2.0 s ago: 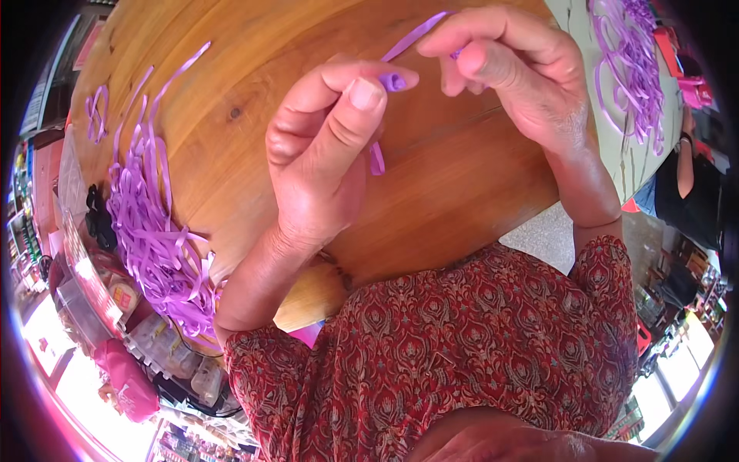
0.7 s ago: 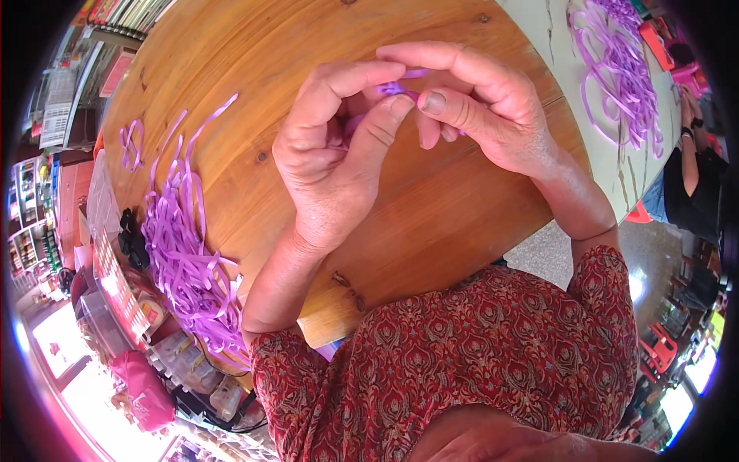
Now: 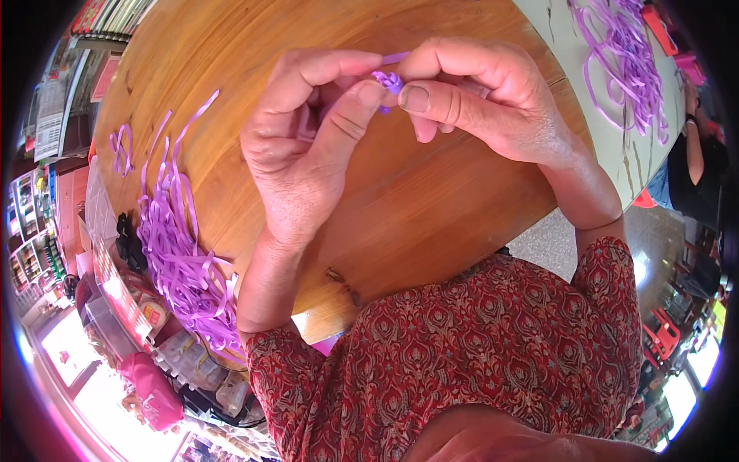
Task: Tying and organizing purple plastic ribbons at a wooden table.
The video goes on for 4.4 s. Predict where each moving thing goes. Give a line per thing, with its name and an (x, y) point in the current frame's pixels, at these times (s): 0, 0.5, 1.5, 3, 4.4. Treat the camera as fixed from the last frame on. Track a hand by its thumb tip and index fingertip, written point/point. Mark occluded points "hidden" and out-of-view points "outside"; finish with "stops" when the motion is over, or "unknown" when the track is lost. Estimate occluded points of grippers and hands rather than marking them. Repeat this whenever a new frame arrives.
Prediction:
purple ribbon with clasp: (390, 81) (386, 105) (377, 85) (374, 61) (402, 30)
left hand: (375, 93)/(372, 61) (353, 104)/(365, 89) (383, 114)/(386, 82) (327, 79)/(330, 36) (371, 84)/(378, 71)
right hand: (407, 97)/(395, 104) (408, 118)/(395, 108) (402, 105)/(376, 116) (432, 114)/(415, 91) (401, 77)/(392, 64)

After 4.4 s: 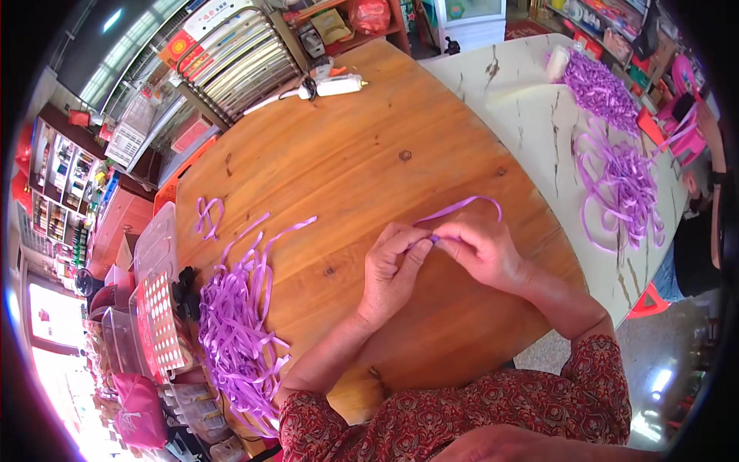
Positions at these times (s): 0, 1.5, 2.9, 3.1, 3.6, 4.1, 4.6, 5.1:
purple ribbon with clasp: (448, 210) (457, 199) (437, 210) (436, 215) (436, 214) (435, 217) (437, 221) (429, 230)
left hand: (426, 243)/(431, 236) (420, 247)/(421, 237) (424, 247)/(423, 238) (432, 253)/(432, 244) (435, 256)/(434, 249) (440, 266)/(438, 259) (451, 287)/(447, 278) (438, 265)/(440, 265)
right hand: (444, 242)/(440, 234) (442, 245)/(436, 233) (447, 244)/(442, 234) (448, 250)/(443, 239) (449, 253)/(446, 240) (450, 266)/(446, 248) (460, 294)/(455, 272) (451, 279)/(450, 258)

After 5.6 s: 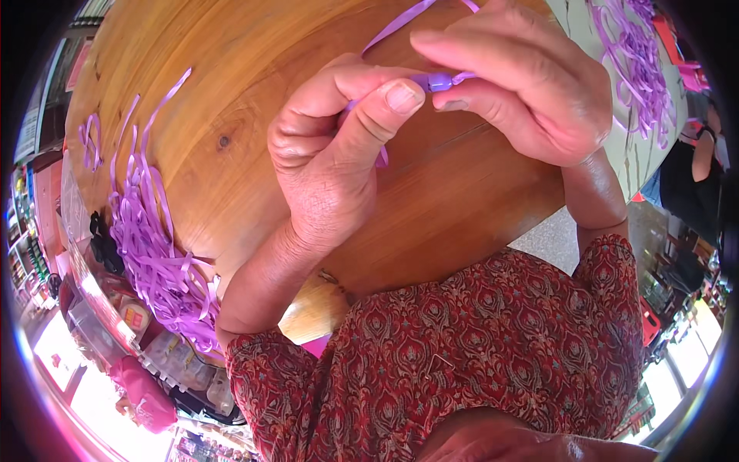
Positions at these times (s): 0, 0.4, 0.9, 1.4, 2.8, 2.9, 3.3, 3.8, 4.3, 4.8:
purple ribbon with clasp: (406, 17) (410, 10) (409, 7) (387, 8) (369, 11) (369, 12) (358, 28) (335, 70) (334, 40) (392, 10)
left hand: (405, 93)/(410, 93) (418, 101)/(415, 92) (422, 94)/(421, 66) (416, 101)/(409, 72) (421, 99)/(417, 76) (425, 102)/(420, 82) (425, 102)/(422, 93) (450, 156)/(445, 128) (431, 111)/(425, 96) (418, 102)/(399, 85)
right hand: (455, 100)/(434, 19) (468, 89)/(460, 48) (466, 88)/(458, 41) (464, 103)/(457, 52) (478, 99)/(468, 58) (480, 102)/(473, 61) (440, 108)/(446, 76) (480, 148)/(468, 145) (447, 94)/(438, 100) (468, 116)/(454, 97)

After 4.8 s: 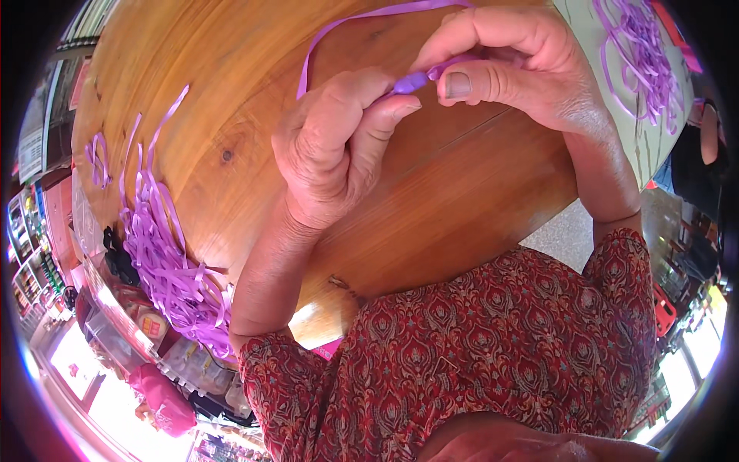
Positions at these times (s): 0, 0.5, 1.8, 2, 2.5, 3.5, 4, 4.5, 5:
purple ribbon with clasp: (155, 136) (155, 136) (155, 136) (155, 136) (155, 136) (176, 283) (289, 255) (273, 226) (238, 200)
left hand: (414, 104)/(391, 90) (391, 85)/(385, 63) (347, 60)/(332, 26) (347, 59)/(338, 29) (263, 150)/(256, 147) (64, 237)/(56, 210) (418, 217)/(415, 133) (285, 167)/(282, 145) (374, 140)/(364, 95)
right hand: (465, 118)/(446, 100) (443, 76)/(424, 45) unknown

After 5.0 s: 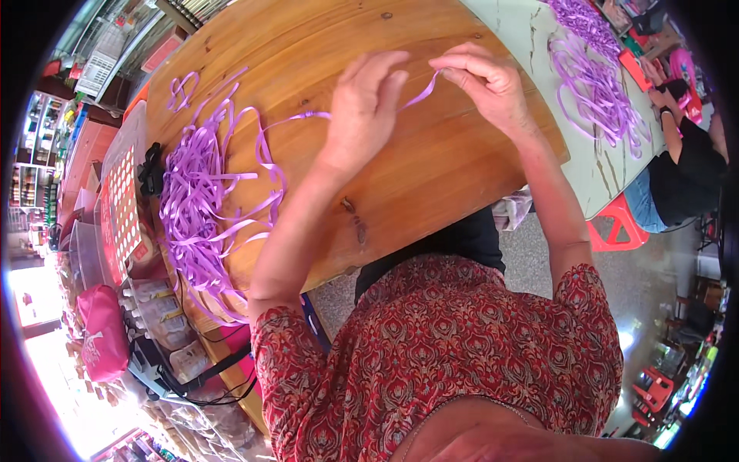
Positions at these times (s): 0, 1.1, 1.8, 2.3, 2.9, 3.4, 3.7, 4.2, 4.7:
purple ribbon with clasp: (309, 115) (321, 121) stops
left hand: (402, 76)/(401, 59) (416, 92)/(419, 95) (420, 98)/(418, 94) (412, 92)/(410, 83) (411, 96)/(413, 92) (417, 102)/(419, 101) (422, 112)/(421, 114) (410, 94)/(409, 98) (407, 98)/(408, 99)
right hand: (447, 71)/(436, 62) (432, 99)/(422, 87) (457, 113)/(437, 98) (431, 95)/(419, 73) (421, 103)/(417, 88) (435, 106)/(424, 92) (439, 117)/(425, 100) (423, 101)/(420, 83) (426, 103)/(427, 99)

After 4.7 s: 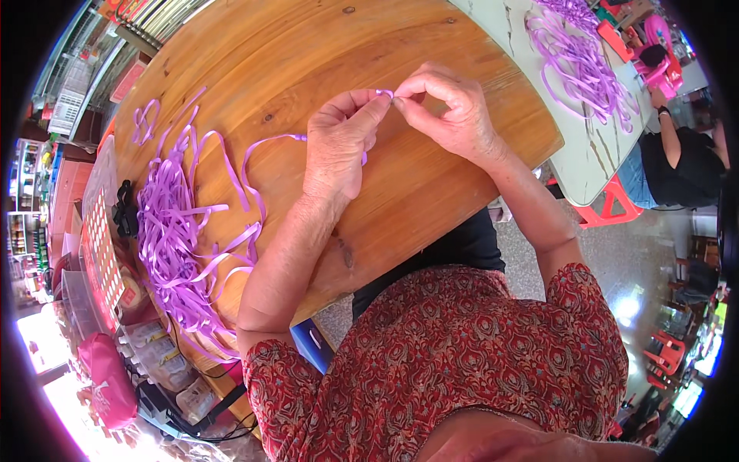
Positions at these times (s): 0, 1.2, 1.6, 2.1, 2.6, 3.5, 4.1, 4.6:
right hand: (404, 100)/(405, 95) (404, 96)/(401, 86) (404, 95)/(404, 94) (409, 93)/(402, 95) (407, 100)/(399, 84) (414, 97)/(410, 89) (412, 104)/(406, 92) (422, 95)/(414, 86)

